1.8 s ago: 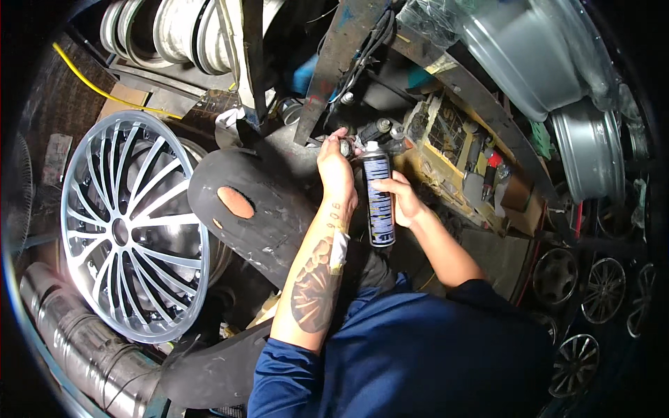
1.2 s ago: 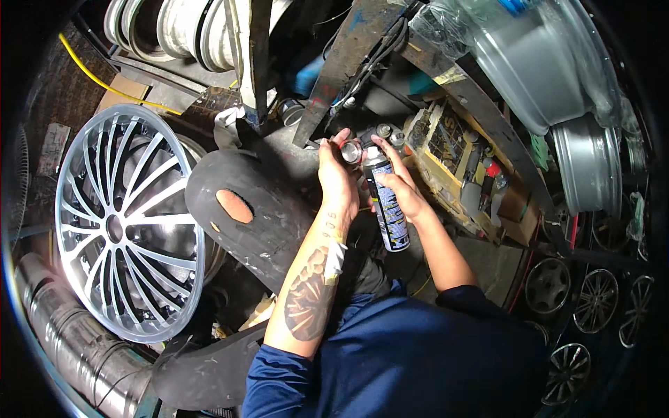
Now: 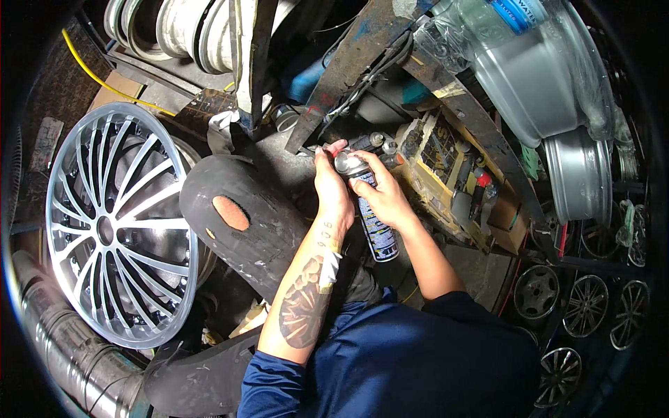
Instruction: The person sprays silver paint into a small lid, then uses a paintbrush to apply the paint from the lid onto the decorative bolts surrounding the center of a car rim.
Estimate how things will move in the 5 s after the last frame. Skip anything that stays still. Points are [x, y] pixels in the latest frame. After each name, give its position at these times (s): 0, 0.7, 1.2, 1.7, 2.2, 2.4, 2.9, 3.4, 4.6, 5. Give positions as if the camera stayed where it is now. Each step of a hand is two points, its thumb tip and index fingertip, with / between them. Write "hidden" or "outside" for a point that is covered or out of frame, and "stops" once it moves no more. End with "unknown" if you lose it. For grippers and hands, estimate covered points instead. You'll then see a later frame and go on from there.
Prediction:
blue and black spray paint can: [372, 212] [372, 211] [372, 211] [371, 211] [412, 189] [401, 222] [406, 233] [394, 248] [390, 208] [389, 208]
left hand: [316, 149]/[345, 140] [318, 148]/[346, 142] [319, 147]/[345, 141] [319, 147]/[345, 141] [313, 143]/[339, 138] [313, 142]/[339, 135] [314, 142]/[341, 138] [311, 142]/[338, 135] [324, 141]/[361, 145] unknown
right hand: [352, 181]/[353, 154] [353, 179]/[356, 154] [354, 180]/[358, 153] [356, 181]/[359, 155] [421, 159]/[398, 152] [426, 169]/[398, 168] [406, 189]/[388, 196] [403, 180]/[380, 181] [364, 180]/[367, 153] [363, 181]/[366, 153]

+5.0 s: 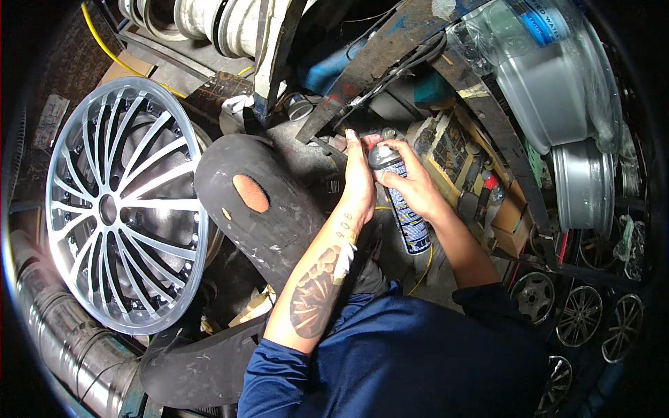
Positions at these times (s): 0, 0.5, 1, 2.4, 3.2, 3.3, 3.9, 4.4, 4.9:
blue and black spray paint can: [402, 202] [401, 202] [436, 173] [394, 197] [392, 196] [392, 196] [414, 195] [418, 186] [408, 192]
small round lid: [374, 155] [373, 155] [366, 151] stops
right hand: [380, 173]/[384, 146] [381, 172]/[385, 146] [441, 133]/[434, 122] [373, 172]/[373, 138] [374, 172]/[376, 142] [375, 173]/[377, 143] [435, 145]/[420, 153] [399, 163]/[404, 135] [379, 168]/[379, 135]

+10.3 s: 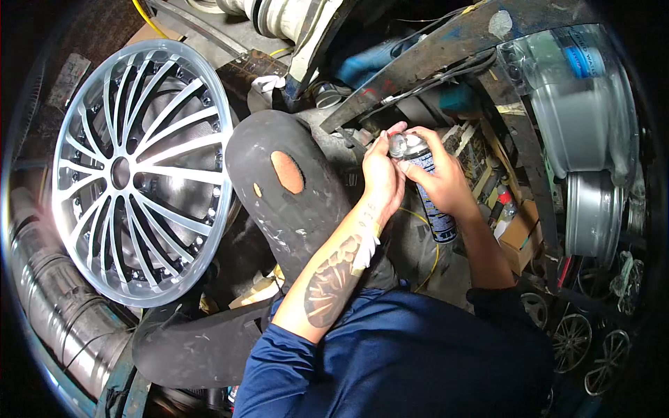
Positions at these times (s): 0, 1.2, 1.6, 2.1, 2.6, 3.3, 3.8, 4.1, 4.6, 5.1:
blue and black spray paint can: [431, 192] [431, 191] [431, 191] [430, 192] [424, 220] [433, 210] [409, 233] [423, 238] [434, 198] [431, 198]
right hand: [410, 165]/[415, 134] [407, 163]/[411, 132] [407, 163]/[412, 132] [407, 164]/[412, 134] [431, 170]/[422, 168] [448, 179]/[445, 154] [435, 187]/[433, 175] [435, 189]/[425, 169] [414, 166]/[416, 140] [410, 163]/[411, 139]

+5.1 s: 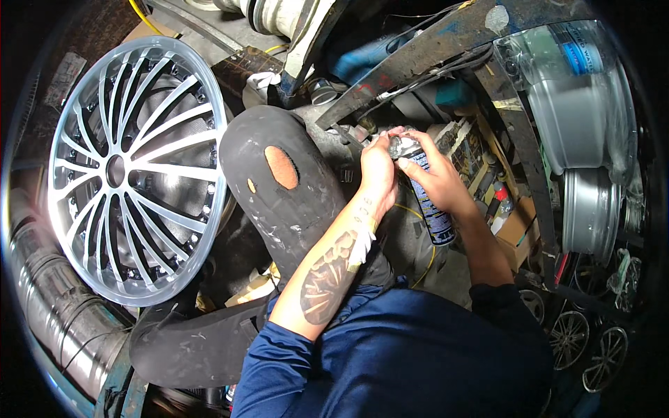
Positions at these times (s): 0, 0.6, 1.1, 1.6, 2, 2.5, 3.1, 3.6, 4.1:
blue and black spray paint can: [428, 194] [427, 194] [426, 193] [411, 197] [404, 148] [387, 129] [399, 135] stops
small round lid: [397, 148] [396, 148] [395, 147] [368, 129] [353, 128] [358, 132] stops
left hand: [380, 130]/[401, 126] [379, 130]/[401, 127] [379, 130]/[400, 128] [345, 111]/[373, 106] [336, 107]/[361, 101] [340, 109]/[366, 105] [340, 115]/[365, 110] stops
right hand: [406, 159]/[407, 134] [407, 158]/[408, 133] [407, 157]/[407, 133] [415, 164]/[426, 147] [398, 146]/[412, 134] [400, 123]/[406, 115] [385, 175]/[387, 164] [386, 175]/[390, 165] [391, 181]/[396, 165]

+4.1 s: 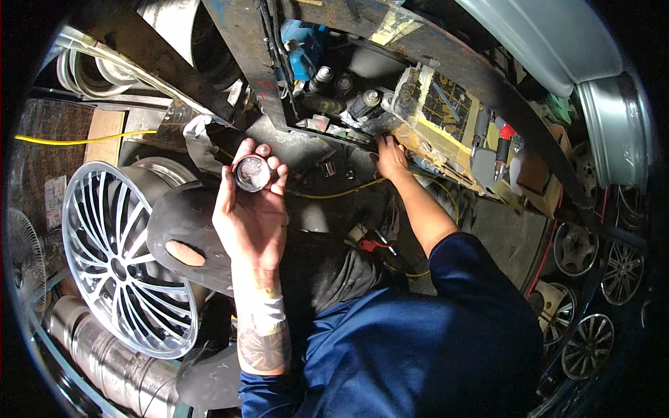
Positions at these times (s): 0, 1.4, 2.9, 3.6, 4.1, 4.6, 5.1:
small round lid: [252, 173] [249, 173] [249, 174] [252, 173] [252, 173] [245, 174] [196, 165]
left hand: [221, 166]/[250, 139] [222, 167]/[247, 140] [226, 165]/[245, 144] [227, 164]/[248, 144] [227, 164]/[247, 143] [219, 164]/[240, 142] [174, 156]/[189, 130]
right hand: [380, 155]/[379, 135] [379, 151]/[377, 138] [369, 162]/[376, 140] [363, 155]/[366, 138] [362, 148]/[360, 138] [345, 149]/[338, 135] [349, 150]/[353, 133]

